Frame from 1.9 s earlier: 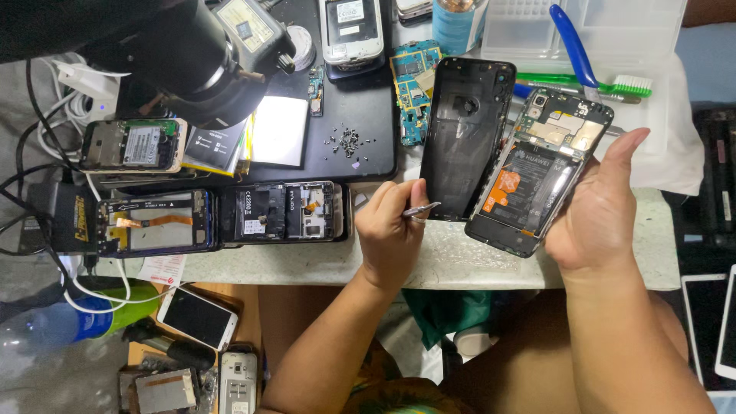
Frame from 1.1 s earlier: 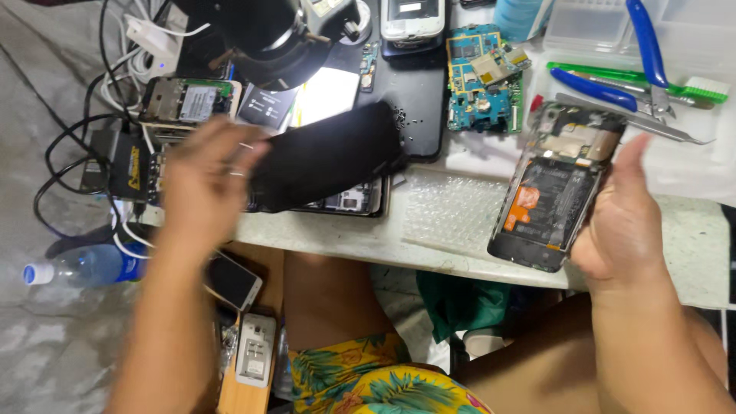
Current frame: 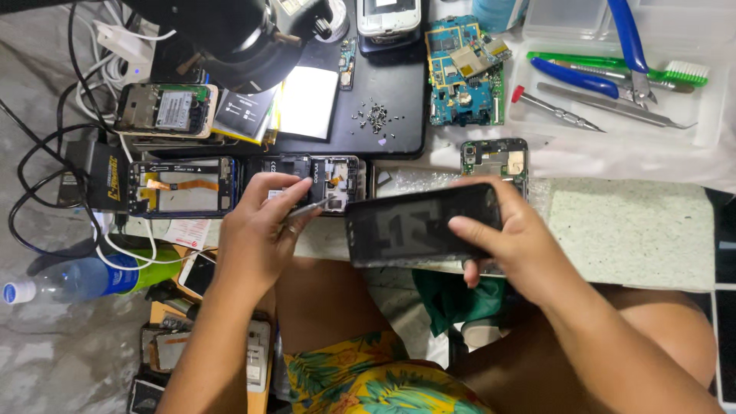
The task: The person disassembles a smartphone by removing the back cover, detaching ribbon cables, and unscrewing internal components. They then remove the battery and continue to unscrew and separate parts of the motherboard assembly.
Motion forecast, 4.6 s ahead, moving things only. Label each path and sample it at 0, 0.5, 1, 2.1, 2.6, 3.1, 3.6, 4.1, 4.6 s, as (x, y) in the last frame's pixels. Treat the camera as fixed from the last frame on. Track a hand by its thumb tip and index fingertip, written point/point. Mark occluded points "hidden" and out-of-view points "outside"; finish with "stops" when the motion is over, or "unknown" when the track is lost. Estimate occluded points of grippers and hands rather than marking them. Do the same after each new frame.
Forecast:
black phone back cover: (423, 225) (410, 225) (413, 218) (304, 179) (299, 173) stops
opened smartphone body: (496, 184) (496, 184) (496, 184) (498, 208) (487, 180) (475, 208) (495, 203) (498, 202) (492, 203)
thin metal pry tool: (305, 209) (309, 238) (422, 304) (302, 238) (378, 297) (449, 272) (448, 260) (447, 223) (437, 227)
black phone battery with orange tab: hidden (516, 199) hidden (496, 221) (473, 193) (464, 216) (474, 208) (480, 206) (472, 210)
left hand: (312, 212)/(311, 183) (306, 225)/(303, 200) (412, 268)/(412, 238) (297, 209)/(292, 200) (403, 258)/(372, 211) (447, 256)/(453, 180) (446, 266)/(451, 184) (451, 245)/(475, 158) (450, 249)/(450, 169)
right hand: (457, 224)/(456, 197) (455, 228)/(445, 193) (466, 210)/(452, 187) (518, 193)/(545, 147) (517, 189)/(542, 123) (526, 208)/(542, 173) (551, 235)/(546, 178) (542, 251)/(554, 165) (543, 252)/(556, 163)

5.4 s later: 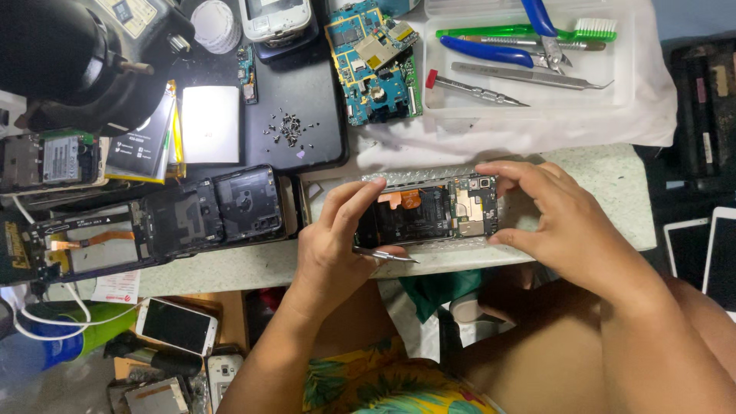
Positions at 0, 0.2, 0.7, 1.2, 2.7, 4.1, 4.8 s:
thin metal pry tool: (377, 254) (379, 254) (376, 247) (368, 247) (317, 305) (434, 267) (441, 266)
left hand: (405, 251)/(376, 181) (404, 252)/(374, 176) (404, 241)/(364, 167) (398, 240)/(357, 174) (345, 243)/(334, 246) (438, 278)/(440, 256) (448, 264)/(440, 268)
right hand: (494, 244)/(482, 166) (495, 242)/(484, 167) (492, 239)/(489, 163) (493, 241)/(488, 166) (498, 242)/(491, 168) (466, 214)/(456, 192) (467, 218)/(457, 192)

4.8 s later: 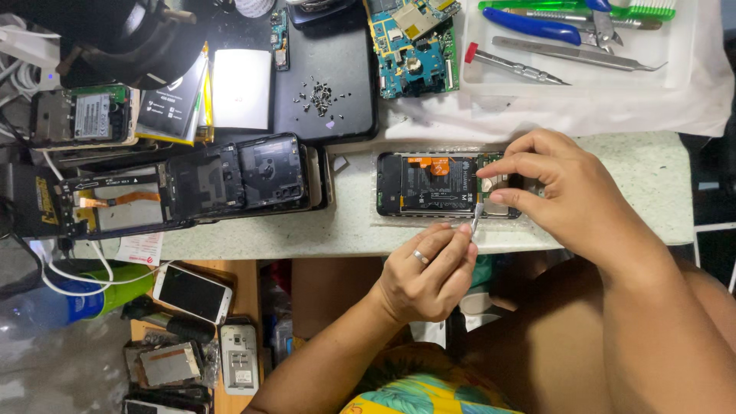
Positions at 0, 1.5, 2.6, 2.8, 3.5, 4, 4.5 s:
thin metal pry tool: (466, 247) (462, 238) (447, 242) (424, 264) (396, 236) (381, 246) (381, 245)
left hand: (473, 246)/(464, 250) (471, 236)/(471, 224) (462, 224)/(462, 218) (443, 251)/(442, 245) (405, 227)/(402, 215) (385, 232)/(384, 221) (391, 236)/(386, 219)
right hand: (495, 201)/(487, 173) (498, 198)/(494, 150) (493, 203)/(484, 161) (493, 205)/(482, 166) (497, 201)/(501, 181) (486, 194)/(481, 155) (443, 175)/(448, 161)

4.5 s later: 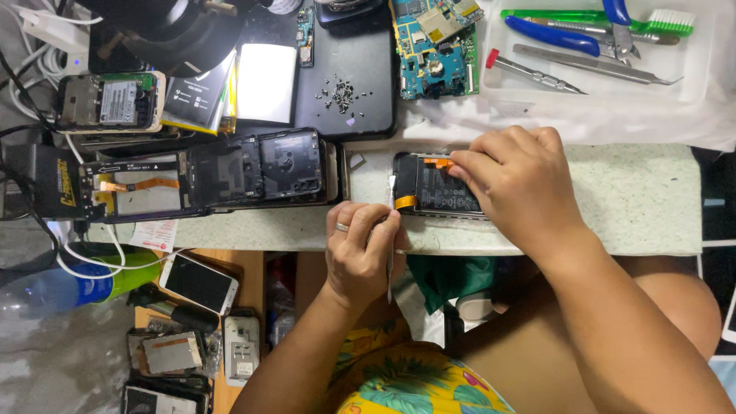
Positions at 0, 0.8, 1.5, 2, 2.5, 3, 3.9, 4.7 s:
opened smartphone body: (458, 186) (458, 186) (458, 186) (458, 186) (458, 186) (458, 186) (571, 119) (546, 115)
thin metal pry tool: (391, 239) (393, 253) (395, 256) (395, 255) (395, 254) (387, 267) (470, 177) (429, 197)
black phone battery with orange tab: (446, 187) (446, 187) (446, 187) (446, 187) (446, 187) (446, 187) (578, 111) (552, 104)
left hand: (400, 231)/(397, 214) (397, 224)/(395, 228) (398, 216)/(396, 220) (401, 215)/(397, 219) (400, 214)/(397, 222) (400, 222)/(393, 225) (467, 174)/(446, 162) (560, 146)/(544, 136)
right hand: (454, 174)/(459, 161) (465, 165)/(463, 163) (478, 172)/(469, 144) (432, 152)/(445, 154) (508, 154)/(502, 132) (441, 165)/(448, 159) (643, 94)/(660, 106) (588, 120)/(602, 123)

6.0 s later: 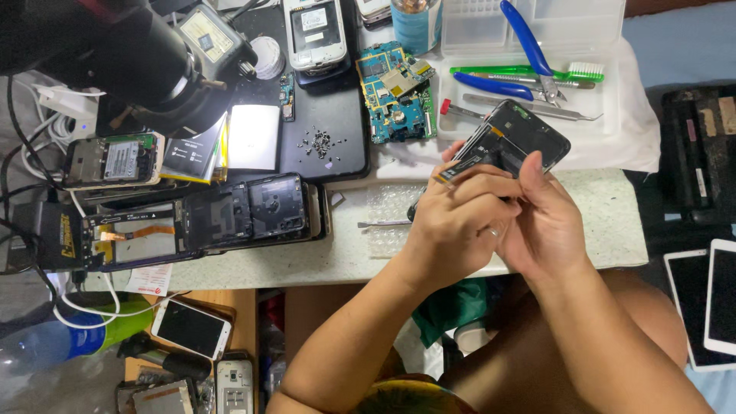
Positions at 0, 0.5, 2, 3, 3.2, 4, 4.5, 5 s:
opened smartphone body: (495, 161) (506, 189) (493, 232) (469, 244) (468, 244) (489, 221) (493, 205) (468, 204)
black phone battery with orange tab: (497, 159) (502, 193) (492, 228) (470, 229) (468, 228) (454, 199) (433, 177) (418, 193)
left hand: (508, 215)/(508, 217) (511, 246)/(486, 223) (485, 199)/(462, 193) (484, 245)/(463, 262) (481, 240)/(452, 260) (458, 194)/(426, 217) (438, 187)/(416, 137) (416, 196)/(410, 167)
right hand: (542, 152)/(477, 140) (543, 201)/(518, 122) (559, 172)/(473, 156) (491, 198)/(443, 167) (491, 196)/(444, 169) (531, 153)/(472, 133) (525, 153)/(502, 123) (478, 176)/(492, 134)

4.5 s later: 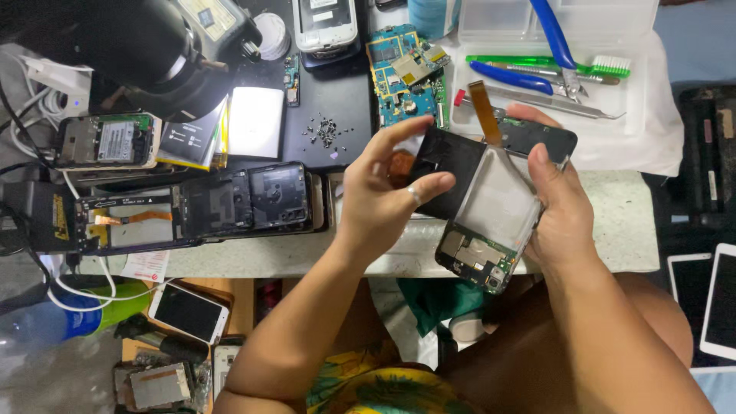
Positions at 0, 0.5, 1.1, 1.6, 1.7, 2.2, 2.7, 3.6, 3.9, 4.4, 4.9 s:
opened smartphone body: (506, 204) (479, 200) (586, 158) (546, 217) (539, 233) (468, 209) (469, 223) stops
black phone battery with orange tab: (446, 173) (429, 187) (376, 195) (400, 192) (394, 171) (505, 94) (479, 182) (464, 166) (476, 174) (484, 170) (455, 187)
left hand: (448, 182)/(428, 128) (424, 190)/(418, 159) (394, 213)/(391, 213) (399, 214)/(391, 219) (396, 196)/(388, 205) (494, 135)/(507, 109) (473, 217)/(466, 196) (443, 164)/(442, 163) (457, 181)/(454, 177) (454, 179)/(460, 164) (432, 212)/(427, 196)
right hand: (545, 150)/(520, 116) (491, 172)/(507, 127) (631, 152)/(679, 98) (593, 221)/(611, 167) (585, 231)/(600, 176) (489, 220)/(514, 178) (517, 174)/(510, 140) (484, 173)/(483, 161) (489, 170)/(490, 156) (512, 152)/(510, 149) (481, 171)/(483, 151)

